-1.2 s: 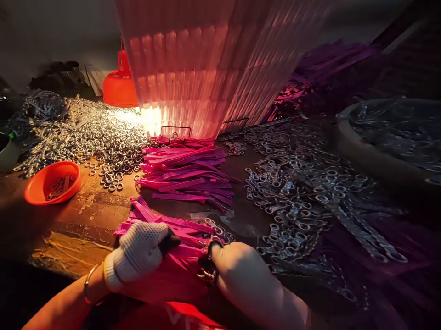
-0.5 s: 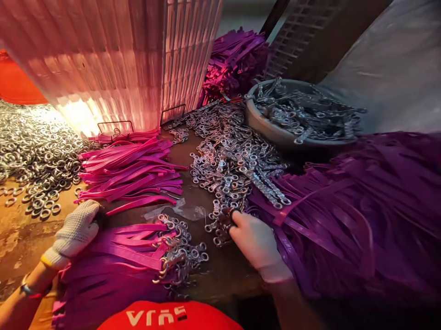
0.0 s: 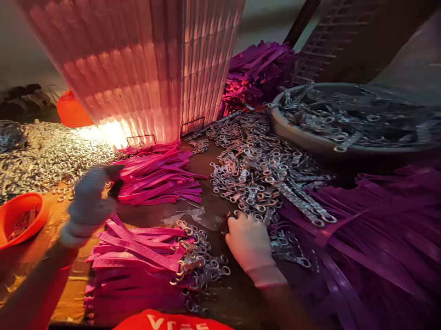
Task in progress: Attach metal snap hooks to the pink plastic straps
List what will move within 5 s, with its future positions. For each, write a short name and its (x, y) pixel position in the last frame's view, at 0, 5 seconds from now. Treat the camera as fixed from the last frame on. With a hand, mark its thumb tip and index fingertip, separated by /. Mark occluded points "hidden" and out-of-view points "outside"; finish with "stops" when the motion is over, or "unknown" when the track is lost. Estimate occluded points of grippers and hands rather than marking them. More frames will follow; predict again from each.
right hand: (233, 230)/(232, 226) (195, 212)/(181, 208)

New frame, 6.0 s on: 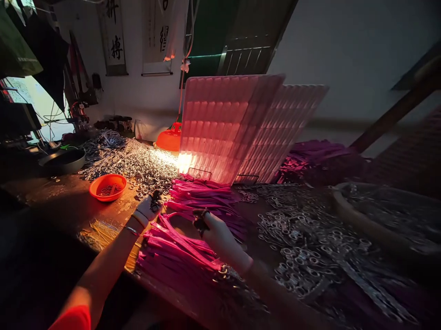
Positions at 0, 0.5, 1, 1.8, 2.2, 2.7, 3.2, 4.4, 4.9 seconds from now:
pink plastic strap: hidden hidden hidden hidden hidden hidden hidden (215, 212) (196, 199)
handful of metal rings: hidden (176, 206) (176, 203) (158, 207) (158, 201) (190, 216) (198, 222) (192, 227) (182, 222)
right hand: (198, 223)/(192, 213) (185, 198)/(182, 193) (187, 195)/(184, 190) (184, 194)/(181, 189) (187, 197)/(184, 193) (201, 219)/(193, 212) (227, 224)/(223, 226) (216, 233)/(215, 233) (198, 206)/(193, 209)

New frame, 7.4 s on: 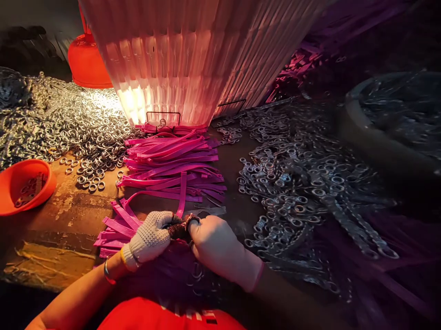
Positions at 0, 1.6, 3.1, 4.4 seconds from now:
left hand: (186, 225)/(183, 237) (148, 247)/(151, 247) (189, 206)/(197, 193) (191, 220)/(186, 228)
right hand: (198, 232)/(193, 233) (224, 252)/(200, 236) (222, 224)/(211, 219) (209, 229)/(202, 230)

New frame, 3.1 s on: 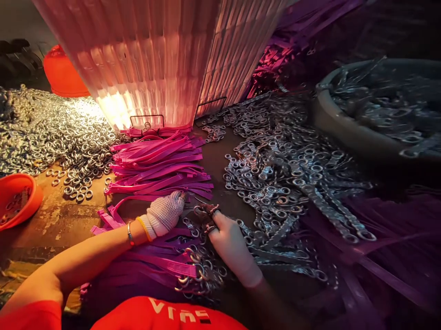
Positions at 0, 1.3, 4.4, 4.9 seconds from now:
left hand: (177, 208)/(185, 194) (178, 222)/(173, 231) unknown
right hand: (209, 224)/(199, 219) (197, 230)/(190, 231) (177, 242)/(162, 235) (181, 248)/(186, 256)

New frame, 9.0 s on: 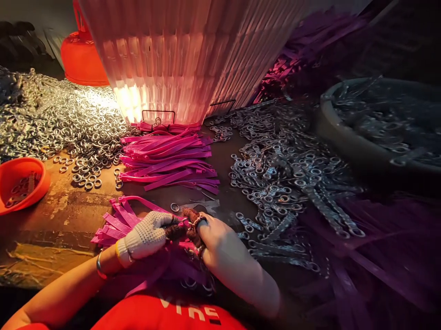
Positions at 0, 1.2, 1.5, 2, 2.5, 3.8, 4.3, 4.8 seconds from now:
pink plastic strap: hidden hidden hidden (182, 245) (173, 263) (176, 196) (172, 236) (184, 234)
handful of metal rings: hidden hidden hidden hidden hidden (159, 237) (130, 224) (139, 245)
metal snap hook: hidden (242, 218) (239, 218) (195, 228) (192, 234) hidden hidden hidden
left hand: (184, 231)/(184, 241) (172, 209)/(175, 202) (173, 208)/(174, 205) (193, 228)/(186, 236) (198, 228)/(187, 239) (172, 208)/(177, 210) (135, 200)/(134, 202) (153, 210)/(152, 222)
right hand: (199, 235)/(186, 222) (254, 224)/(248, 223) (247, 225)/(236, 215) (195, 230)/(180, 212) (201, 240)/(196, 240) (203, 193)/(195, 207) (217, 264)/(217, 276) (210, 275)/(195, 261)

